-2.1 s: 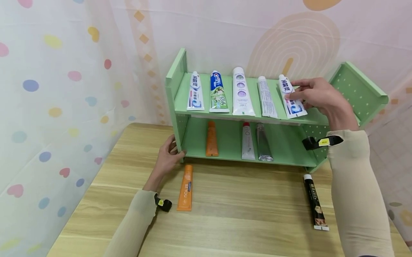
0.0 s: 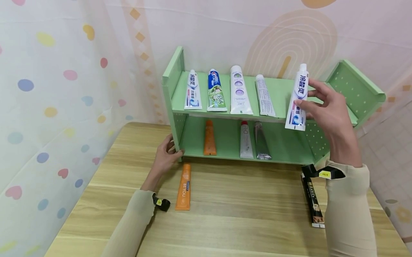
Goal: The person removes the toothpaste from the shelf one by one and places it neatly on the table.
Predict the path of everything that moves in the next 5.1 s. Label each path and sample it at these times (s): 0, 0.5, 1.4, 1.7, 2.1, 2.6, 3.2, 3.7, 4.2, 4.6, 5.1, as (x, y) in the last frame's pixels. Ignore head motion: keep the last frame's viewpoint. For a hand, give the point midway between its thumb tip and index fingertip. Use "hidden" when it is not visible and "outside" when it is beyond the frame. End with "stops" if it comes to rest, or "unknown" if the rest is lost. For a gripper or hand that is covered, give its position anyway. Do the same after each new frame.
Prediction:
white toothpaste tube with blue lettering: (299, 99) (298, 103) (294, 118) (290, 123) (281, 131) (269, 139) (256, 147) (244, 154) (229, 161) (221, 166) (214, 172)
right hand: (288, 92) (290, 96) (287, 112) (283, 117) (275, 126) (261, 133) (248, 141) (234, 147) (219, 154) (211, 159) (205, 164)

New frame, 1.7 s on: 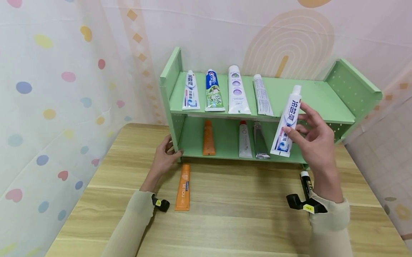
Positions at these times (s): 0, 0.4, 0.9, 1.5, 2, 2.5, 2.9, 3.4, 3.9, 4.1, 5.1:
white toothpaste tube with blue lettering: (288, 122) (279, 131) (267, 138) (254, 147) (242, 153) (227, 161) (220, 166) (213, 172) (207, 181) (206, 184) (199, 186)
right hand: (281, 116) (273, 125) (259, 133) (246, 141) (233, 147) (218, 154) (210, 159) (204, 165) (197, 173) (196, 175) (191, 178)

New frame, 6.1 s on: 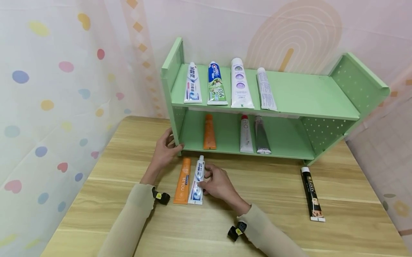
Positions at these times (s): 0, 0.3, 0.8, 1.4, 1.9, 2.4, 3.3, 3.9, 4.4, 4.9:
right hand: (193, 174) (192, 174) (193, 168) (194, 163) (197, 160) (202, 157) (229, 142) (252, 129) (269, 114) (285, 96)

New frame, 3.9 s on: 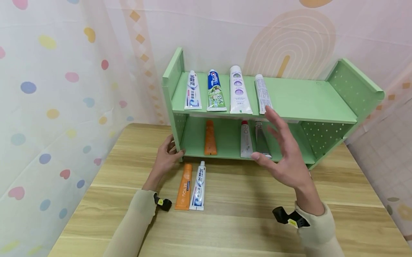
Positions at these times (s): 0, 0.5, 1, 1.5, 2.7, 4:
right hand: (250, 134) (267, 119) (282, 101) (282, 88) (256, 81) (250, 93)

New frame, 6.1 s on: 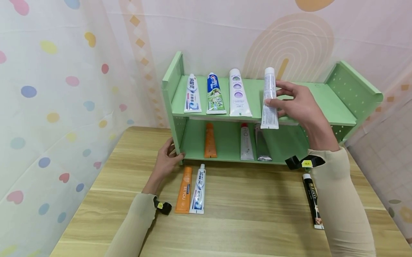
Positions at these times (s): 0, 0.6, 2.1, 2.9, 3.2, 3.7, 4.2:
pale toothpaste tube with fine print: (270, 99) (271, 103) (268, 129) (258, 148) (257, 151) (247, 155) (240, 160)
right hand: (258, 92) (260, 96) (260, 123) (250, 142) (246, 145) (238, 148) (231, 153)

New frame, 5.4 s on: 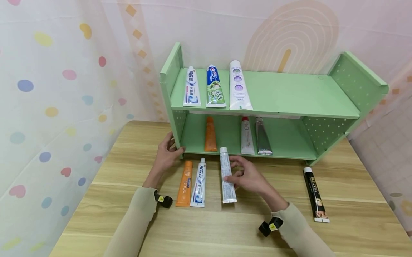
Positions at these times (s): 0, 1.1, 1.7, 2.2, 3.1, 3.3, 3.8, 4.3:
pale toothpaste tube with fine print: (227, 176) (216, 184) stops
right hand: (216, 168) (207, 176) (204, 177) (207, 178) (214, 166) (216, 162) (221, 154) (231, 148)

